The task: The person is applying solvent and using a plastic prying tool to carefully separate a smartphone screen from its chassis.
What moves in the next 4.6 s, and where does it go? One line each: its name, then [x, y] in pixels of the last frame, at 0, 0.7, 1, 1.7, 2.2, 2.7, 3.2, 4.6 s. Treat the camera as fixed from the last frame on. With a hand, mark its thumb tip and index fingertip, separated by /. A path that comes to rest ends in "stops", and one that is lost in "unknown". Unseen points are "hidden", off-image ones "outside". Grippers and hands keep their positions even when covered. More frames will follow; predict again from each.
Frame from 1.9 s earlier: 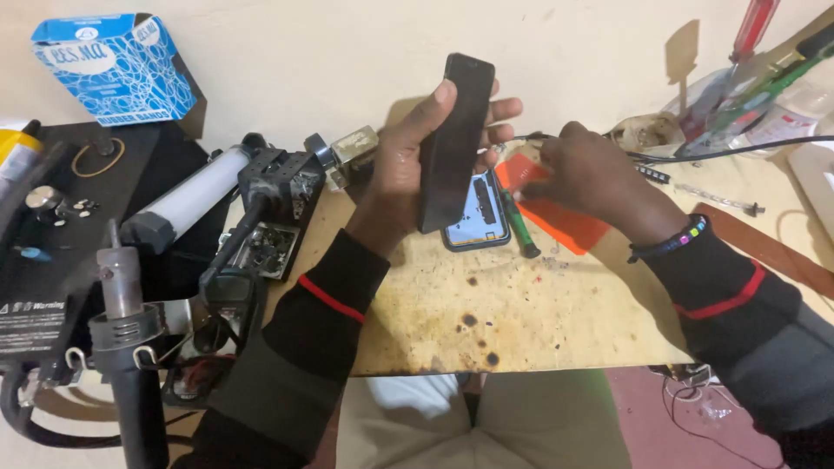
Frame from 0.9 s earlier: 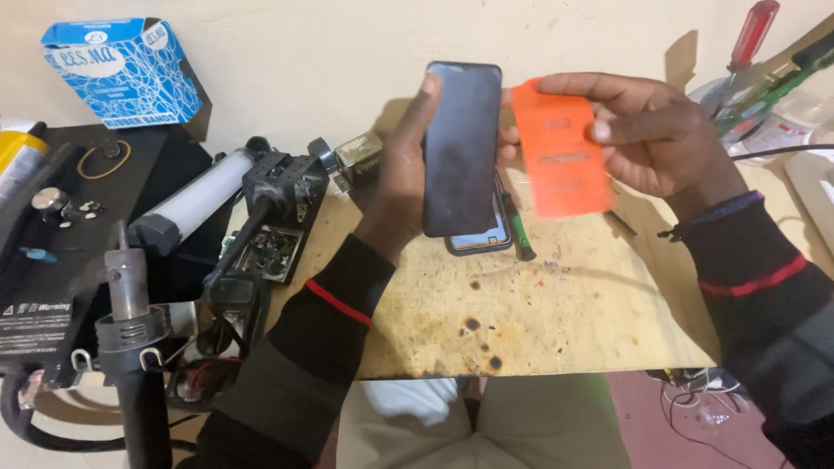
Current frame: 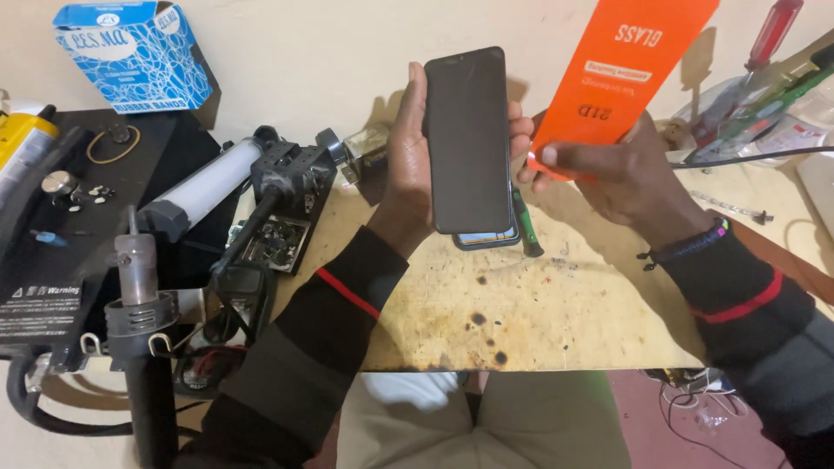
black smartphone screen assembly: [469, 142] [473, 148] [484, 156] [488, 158] [486, 158] [504, 169] [517, 175] [516, 173]
orange plastic card labelled GLASS: [618, 73] [616, 79] [617, 86] [622, 91] [595, 108] [712, 35] [723, 75] [735, 84]
left hand: [413, 66]/[516, 104] [413, 75]/[506, 100] [424, 81]/[518, 120] [430, 82]/[529, 139] [436, 98]/[472, 73] [456, 94]/[546, 123] [480, 100]/[566, 133] [485, 105]/[558, 132]
right hand: [543, 154]/[535, 135] [523, 152]/[535, 144] [526, 142]/[535, 152] [531, 135]/[540, 149] [525, 151]/[534, 151] [570, 97]/[584, 106] [577, 100]/[583, 106] [582, 108]/[583, 134]

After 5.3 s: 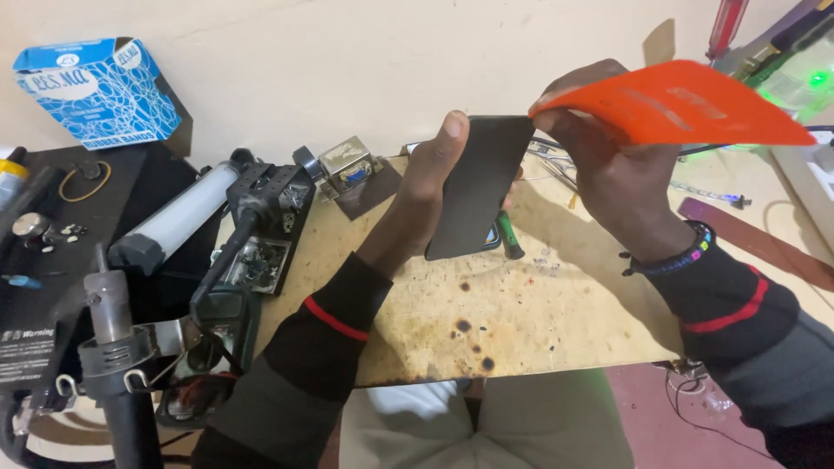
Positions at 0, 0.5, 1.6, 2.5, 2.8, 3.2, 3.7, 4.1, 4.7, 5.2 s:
orange plastic card labelled GLASS: [667, 104] [601, 141] [549, 156] [692, 53] [687, 57] [678, 48] [655, 83] [600, 132] [556, 161] [593, 98]
left hand: [458, 117]/[523, 156] [459, 110]/[526, 159] [471, 108]/[518, 186] [446, 122]/[544, 158] [447, 122]/[540, 157] [450, 103]/[529, 146] [454, 101]/[526, 148] [459, 105]/[525, 145] [476, 104]/[511, 186] [467, 94]/[530, 134]
right hand: [541, 110]/[545, 112] [536, 109]/[533, 115] [526, 129]/[526, 129] [560, 139]/[564, 126] [555, 136]/[558, 124] [530, 113]/[550, 138] [533, 111]/[542, 114] [534, 118]/[533, 112] [527, 133]/[526, 118] [531, 102]/[540, 107]

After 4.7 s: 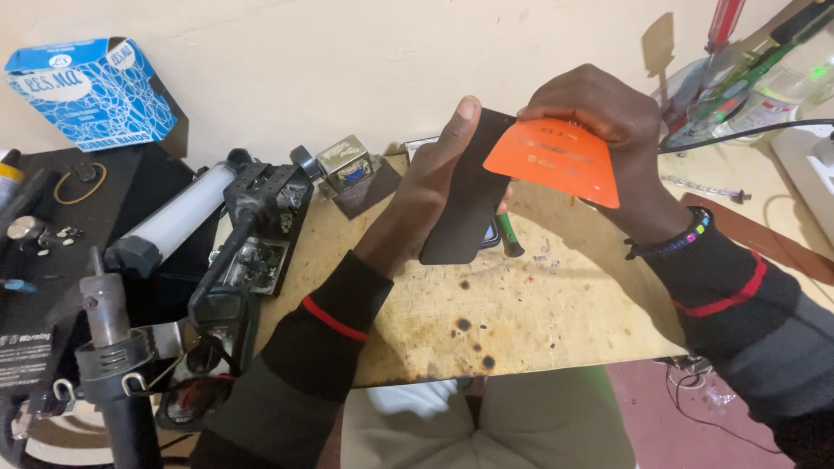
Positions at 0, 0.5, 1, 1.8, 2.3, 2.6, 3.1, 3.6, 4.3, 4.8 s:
black smartphone screen assembly: [469, 186] [481, 176] [486, 173] [476, 175] [489, 182] [493, 183] [495, 182] stops
orange plastic card labelled GLASS: [555, 156] [592, 92] [593, 137] [541, 172] [560, 139] [581, 100] [596, 92] [602, 88] [604, 73] [632, 41]
left hand: [473, 99]/[510, 182] [464, 89]/[528, 129] [467, 90]/[534, 131] [481, 95]/[498, 175] [472, 99]/[536, 164] [474, 100]/[540, 156] [472, 99]/[541, 143] [469, 98]/[543, 138] [466, 104]/[538, 141] [467, 107]/[536, 124]
right hand: [525, 129]/[524, 113] [528, 97]/[538, 102] [551, 111]/[545, 93] [535, 109]/[531, 107] [531, 112]/[532, 108] [542, 92]/[541, 106] [608, 96]/[596, 94] [547, 106]/[571, 113] [548, 99]/[556, 117] [537, 95]/[548, 103]

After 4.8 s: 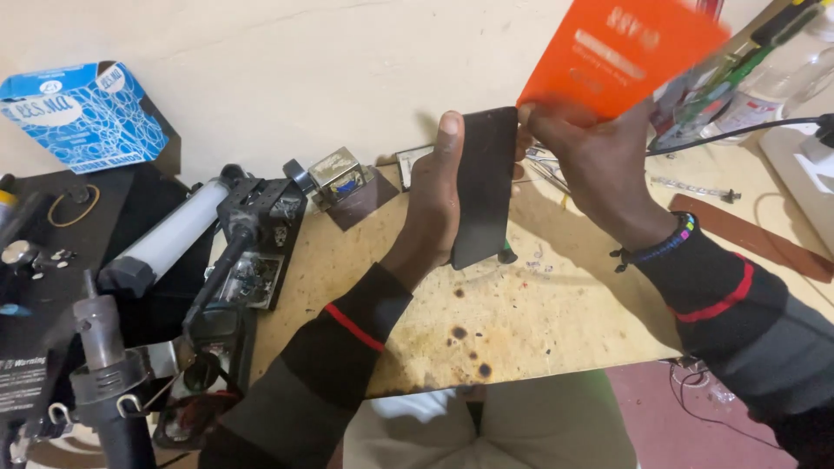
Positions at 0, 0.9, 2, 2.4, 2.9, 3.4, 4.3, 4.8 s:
black smartphone screen assembly: [485, 186] [486, 188] [487, 189] [486, 187] [485, 184] [482, 187] [471, 175] [475, 184]
orange plastic card labelled GLASS: [610, 50] [584, 76] [581, 73] [579, 68] [584, 63] [552, 85] [562, 69] [523, 94]
left hand: [449, 120]/[520, 132] [448, 123]/[517, 132] [443, 124]/[519, 136] [441, 123]/[517, 131] [441, 121]/[512, 129] [433, 121]/[510, 145] [412, 117]/[497, 116] [415, 111]/[472, 120]
right hand: [520, 104]/[530, 111] [523, 100]/[525, 115] [524, 97]/[525, 125] [522, 95]/[525, 123] [524, 97]/[527, 112] [514, 102]/[515, 119] [510, 119]/[510, 139] [510, 129]/[508, 149]

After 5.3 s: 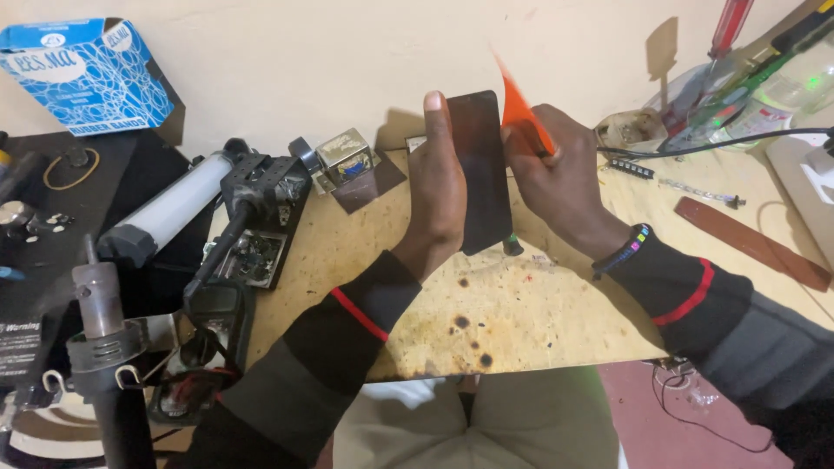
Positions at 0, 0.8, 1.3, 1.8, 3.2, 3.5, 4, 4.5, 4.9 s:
black smartphone screen assembly: [481, 171] [469, 157] [482, 171] [479, 173] [485, 213] [486, 211] [482, 195] stops
orange plastic card labelled GLASS: [521, 111] [613, 36] [657, 31] [656, 43] [619, 70] [618, 66] [597, 68] [588, 71] [588, 72]
left hand: [427, 103]/[479, 121] [409, 80]/[497, 111] [438, 81]/[529, 113] [448, 88]/[530, 132] [494, 112]/[550, 175] [494, 112]/[546, 169] [459, 93]/[534, 139] [444, 88]/[518, 141] [449, 94]/[522, 140]
right hand: [521, 133]/[519, 154] [529, 110]/[522, 102] [548, 91]/[547, 115] [544, 99]/[579, 148] [523, 121]/[517, 115] [520, 119]/[525, 118] [519, 114]/[527, 117] [512, 120]/[518, 129] [511, 122]/[518, 125]

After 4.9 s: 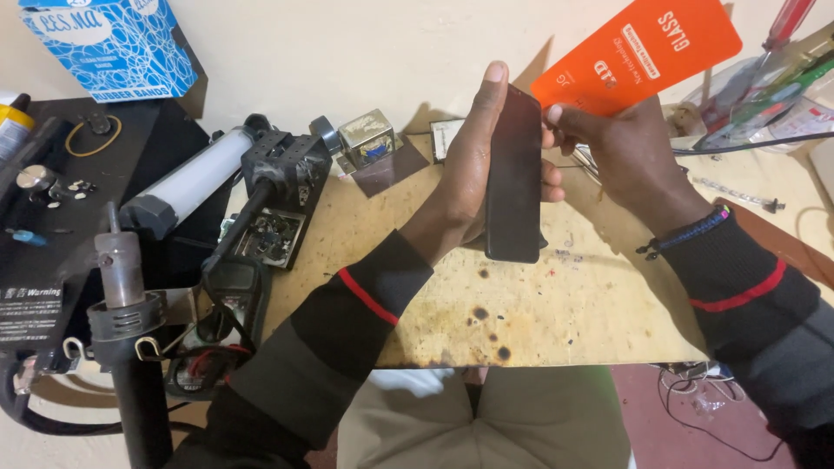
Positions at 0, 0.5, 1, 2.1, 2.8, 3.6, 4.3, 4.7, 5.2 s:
black smartphone screen assembly: [513, 176] [516, 210] [544, 137] [473, 122] [495, 167] [486, 161] [500, 169] [501, 172] [511, 170]
orange plastic card labelled GLASS: [639, 55] [657, 83] [732, 48] [629, 99] [578, 47] [610, 97] [599, 124] [594, 124] [587, 129]
left hand: [492, 70]/[562, 124] [552, 101]/[582, 163] [485, 116]/[489, 100] [411, 66]/[455, 59] [491, 78]/[530, 92] [418, 42]/[530, 99] [435, 58]/[537, 116] [439, 56]/[538, 117] [461, 61]/[548, 112]
right hand: [549, 106]/[556, 109] [557, 111]/[542, 111] [613, 63]/[616, 63] [552, 108]/[540, 97] [539, 113]/[547, 111] [570, 99]/[575, 103] [553, 105]/[552, 125] [550, 114]/[551, 137] [552, 107]/[567, 149]

